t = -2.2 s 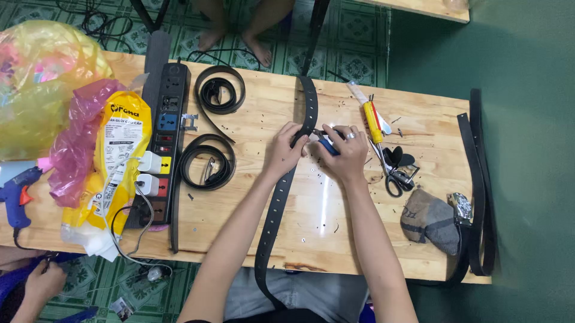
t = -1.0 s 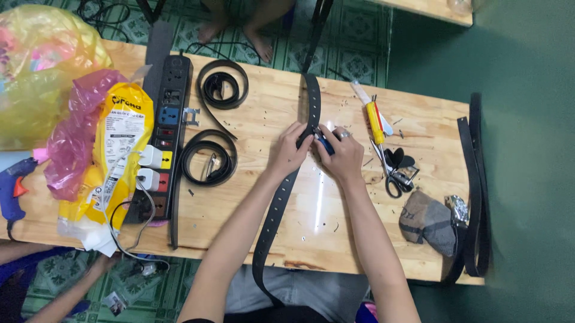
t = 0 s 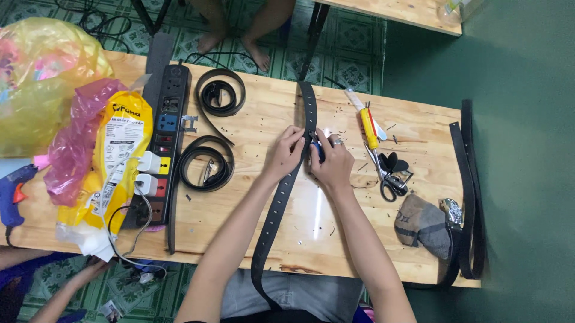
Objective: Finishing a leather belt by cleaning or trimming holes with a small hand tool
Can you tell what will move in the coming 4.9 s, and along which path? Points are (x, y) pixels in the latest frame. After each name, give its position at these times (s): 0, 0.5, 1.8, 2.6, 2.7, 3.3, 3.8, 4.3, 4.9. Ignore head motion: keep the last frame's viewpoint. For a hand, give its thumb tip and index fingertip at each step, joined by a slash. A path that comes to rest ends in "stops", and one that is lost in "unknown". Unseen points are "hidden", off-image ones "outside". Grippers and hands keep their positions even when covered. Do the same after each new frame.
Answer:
blue-handled cutting pliers: (318, 148) (318, 148) (320, 146) (322, 144) (321, 143) (322, 146) (334, 141) (347, 141) (329, 161)
right hand: (311, 146)/(315, 131) (310, 143)/(316, 129) (311, 142)/(318, 129) (313, 140)/(321, 130) (313, 140)/(321, 130) (315, 141)/(319, 131) (324, 139)/(333, 127) (331, 137)/(343, 130) (322, 160)/(324, 157)

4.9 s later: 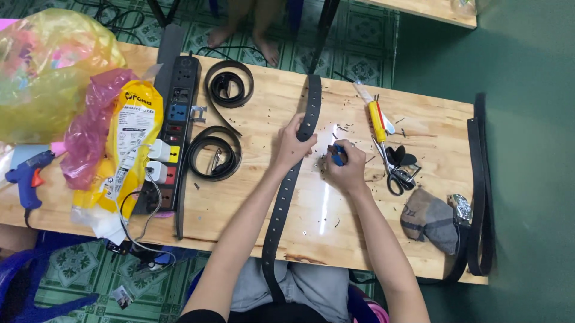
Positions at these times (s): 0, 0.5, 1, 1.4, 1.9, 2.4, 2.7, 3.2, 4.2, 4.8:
blue-handled cutting pliers: (336, 153) (339, 152) (340, 148) (330, 151) (338, 146) (336, 146) (331, 148) (334, 150) (339, 144) (338, 141)
left hand: (315, 137)/(313, 117) (315, 138)/(312, 117) (312, 134)/(312, 115) (313, 134)/(313, 117) (313, 133)/(313, 120) (317, 134)/(323, 129) (315, 133)/(319, 133) (316, 137)/(320, 137) (320, 140)/(325, 140) (321, 135)/(324, 132)
right hand: (329, 152)/(331, 149) (328, 147)/(335, 145) (331, 148)/(338, 138) (325, 152)/(327, 135) (331, 144)/(339, 129) (327, 149)/(335, 128) (324, 150)/(331, 136) (326, 151)/(334, 138) (333, 146)/(341, 127) (332, 143)/(340, 124)

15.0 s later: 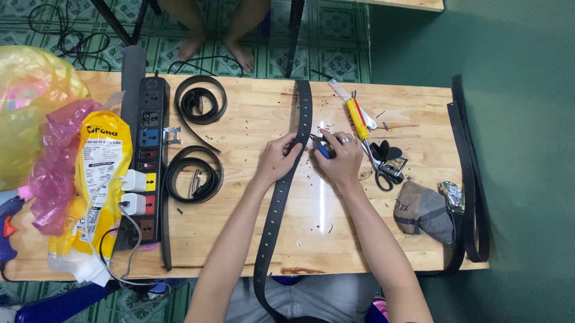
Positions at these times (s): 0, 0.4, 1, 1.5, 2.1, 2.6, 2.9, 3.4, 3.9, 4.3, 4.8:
left hand: (299, 143)/(305, 137) (298, 143)/(304, 136) (298, 144)/(302, 137) (291, 150)/(292, 150) (292, 146)/(299, 144) (287, 147)/(292, 145) (293, 136)/(296, 146) (293, 144)/(296, 149) (291, 139)/(295, 148) (288, 137)/(296, 153) (286, 135)/(292, 152)

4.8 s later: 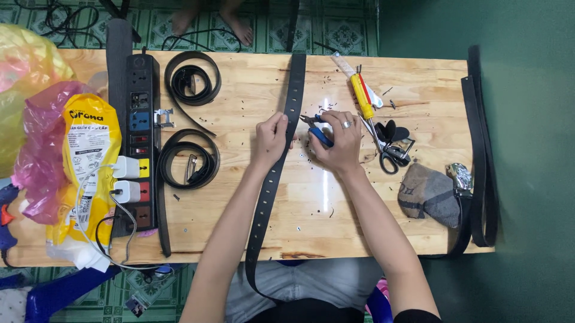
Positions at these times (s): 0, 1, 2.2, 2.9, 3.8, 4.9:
left hand: (284, 115)/(290, 133) (294, 121)/(303, 122) (294, 124)/(299, 108) (297, 131)/(294, 104) (298, 126)/(294, 103) (300, 129)/(304, 120)

